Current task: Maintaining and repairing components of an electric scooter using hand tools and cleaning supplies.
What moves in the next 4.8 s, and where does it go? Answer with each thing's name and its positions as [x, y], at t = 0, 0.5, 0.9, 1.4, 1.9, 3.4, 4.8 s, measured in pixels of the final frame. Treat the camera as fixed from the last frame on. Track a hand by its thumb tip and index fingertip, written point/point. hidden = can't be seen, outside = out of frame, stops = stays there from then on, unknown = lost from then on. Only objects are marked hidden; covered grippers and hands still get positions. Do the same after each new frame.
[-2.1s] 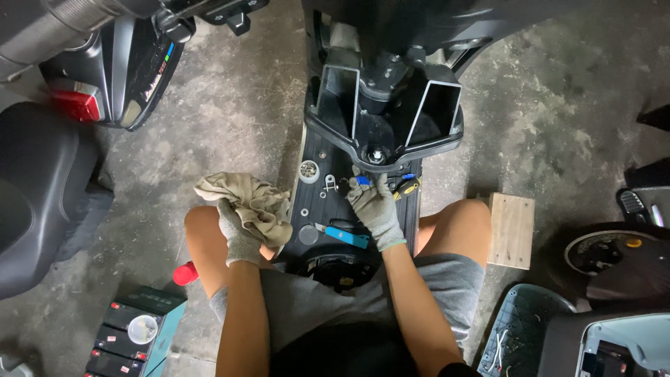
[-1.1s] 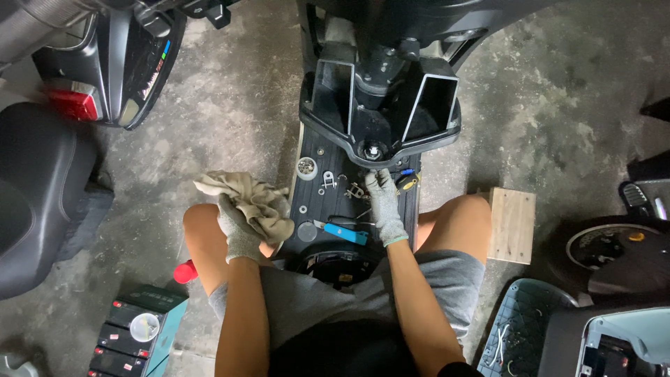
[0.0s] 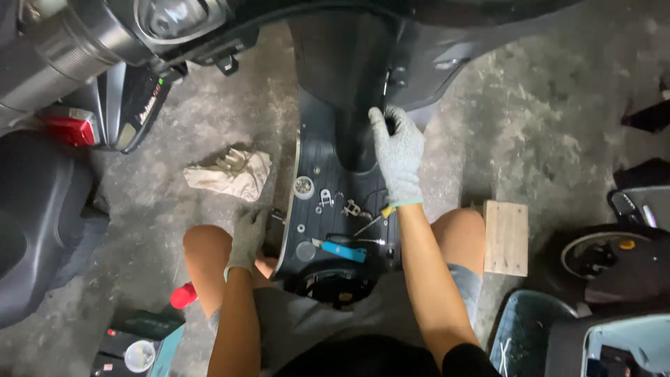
key with blue fob: hidden hidden [348, 189] [352, 193] [366, 123] [369, 114] [373, 100]
black hinged glovebox: [372, 65] [372, 113] [367, 124] [367, 124] [371, 62] [376, 69] [362, 59]
right hand: [373, 111]/[381, 106] [360, 161]/[358, 168] [347, 187]/[346, 189] [368, 179]/[354, 179] [382, 106]/[367, 101] [391, 87]/[369, 82] [390, 111]/[373, 112]

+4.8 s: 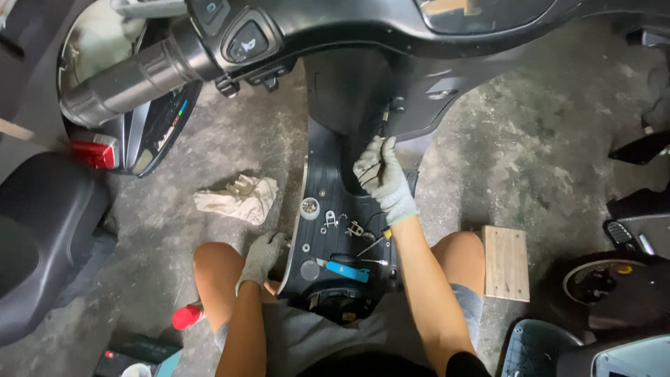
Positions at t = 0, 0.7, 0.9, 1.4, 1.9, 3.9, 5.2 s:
black-handled socket wrench: [358, 260] [358, 260] [358, 260] [366, 243] [392, 220] hidden hidden
black scooter handlebar: [461, 23] hidden hidden hidden hidden outside outside
left hand: [280, 235]/[280, 235] [277, 232]/[281, 232] [289, 233]/[288, 231] [340, 256]/[336, 243] [355, 247]/[351, 239] [406, 266]/[402, 267] [412, 268]/[409, 266]
right hand: [396, 137]/[380, 139] [404, 180]/[391, 171] [411, 217]/[402, 221] [379, 246]/[378, 243] [408, 208]/[408, 203] outside outside

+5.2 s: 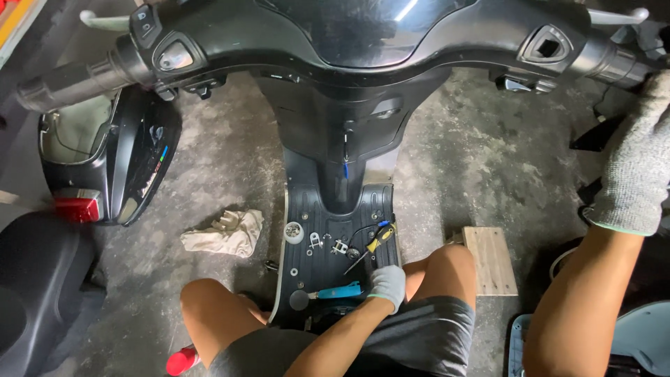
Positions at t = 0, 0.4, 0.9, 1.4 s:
black scooter handlebar: [361, 42] [355, 48] [345, 49] [325, 51]
right hand: [661, 92]/[637, 88] [653, 91]/[635, 90] [641, 96]/[655, 73] [629, 99]/[645, 73]

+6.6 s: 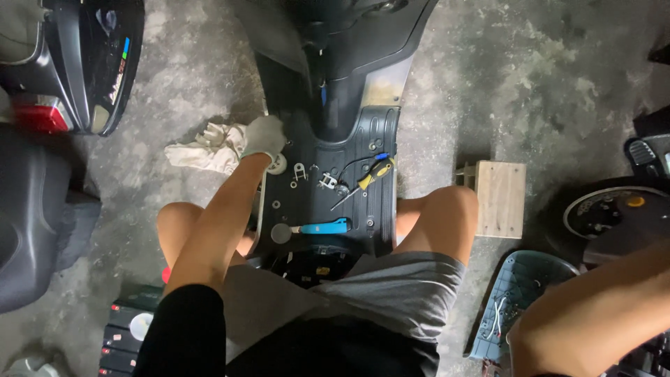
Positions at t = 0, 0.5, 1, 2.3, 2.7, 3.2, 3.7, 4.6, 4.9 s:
black-handled socket wrench: hidden hidden hidden hidden hidden [277, 115] [233, 181] [236, 193] [233, 194]
left hand: [285, 131]/[273, 134] [292, 137]/[289, 136] [295, 121]/[284, 116] [296, 125]/[294, 127] [291, 130]/[290, 131] [269, 117]/[262, 112] [199, 192]/[207, 186] [215, 192]/[217, 190] [214, 193]/[215, 192]

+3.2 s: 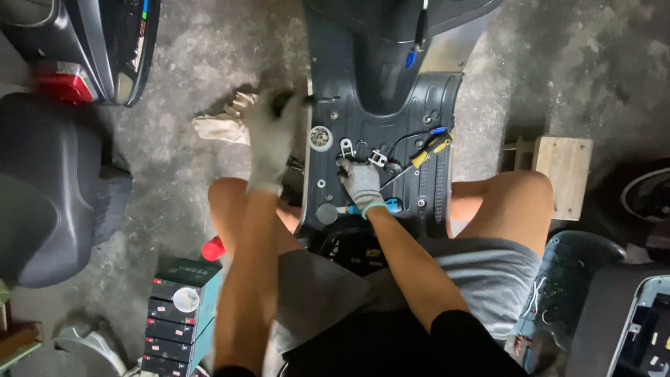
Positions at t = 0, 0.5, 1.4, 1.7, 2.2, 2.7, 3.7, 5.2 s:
black-handled socket wrench: [310, 101] [266, 171] [269, 182] [266, 183] [268, 186] [272, 184] [305, 201] hidden
left hand: [302, 103]/[294, 98] [234, 183]/[240, 177] [248, 182]/[250, 180] [247, 184]/[249, 182] [250, 183]/[250, 182] [253, 181]/[253, 180] [286, 199]/[288, 193] [337, 164]/[336, 161]
right hand: [337, 172]/[338, 161] [344, 166]/[348, 160] [333, 190]/[333, 184] [324, 198]/[328, 184] [325, 198]/[327, 192] [315, 172]/[317, 166] [375, 265]/[375, 256] [367, 239]/[367, 233]

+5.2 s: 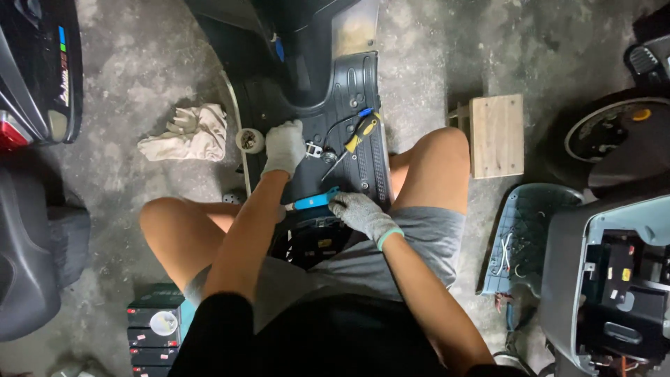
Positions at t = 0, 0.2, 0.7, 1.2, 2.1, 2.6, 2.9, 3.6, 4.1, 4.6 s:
black-handled socket wrench: hidden [281, 177] [269, 201] [273, 207] [253, 188] stops
silver metal chain adjuster bracket: [271, 140] [271, 140] [271, 140] [271, 162] [219, 212] [213, 220] [229, 212] [249, 223] [248, 226] [243, 225]
left hand: [296, 136]/[295, 134] [283, 156]/[280, 150] [231, 214]/[237, 207] [250, 216]/[251, 208] [252, 200]/[252, 192] [266, 201]/[266, 196] [268, 200]/[268, 195] [273, 200]/[274, 194] [280, 203]/[282, 195] [281, 205]/[282, 197]
right hand: [332, 208]/[334, 202] [321, 208]/[321, 200] [290, 165]/[297, 155] [294, 160]/[299, 155] [298, 194]/[294, 206] [286, 210]/[281, 211] [289, 205]/[285, 198] [298, 200]/[298, 200] [298, 203]/[301, 198] [301, 202]/[307, 191]

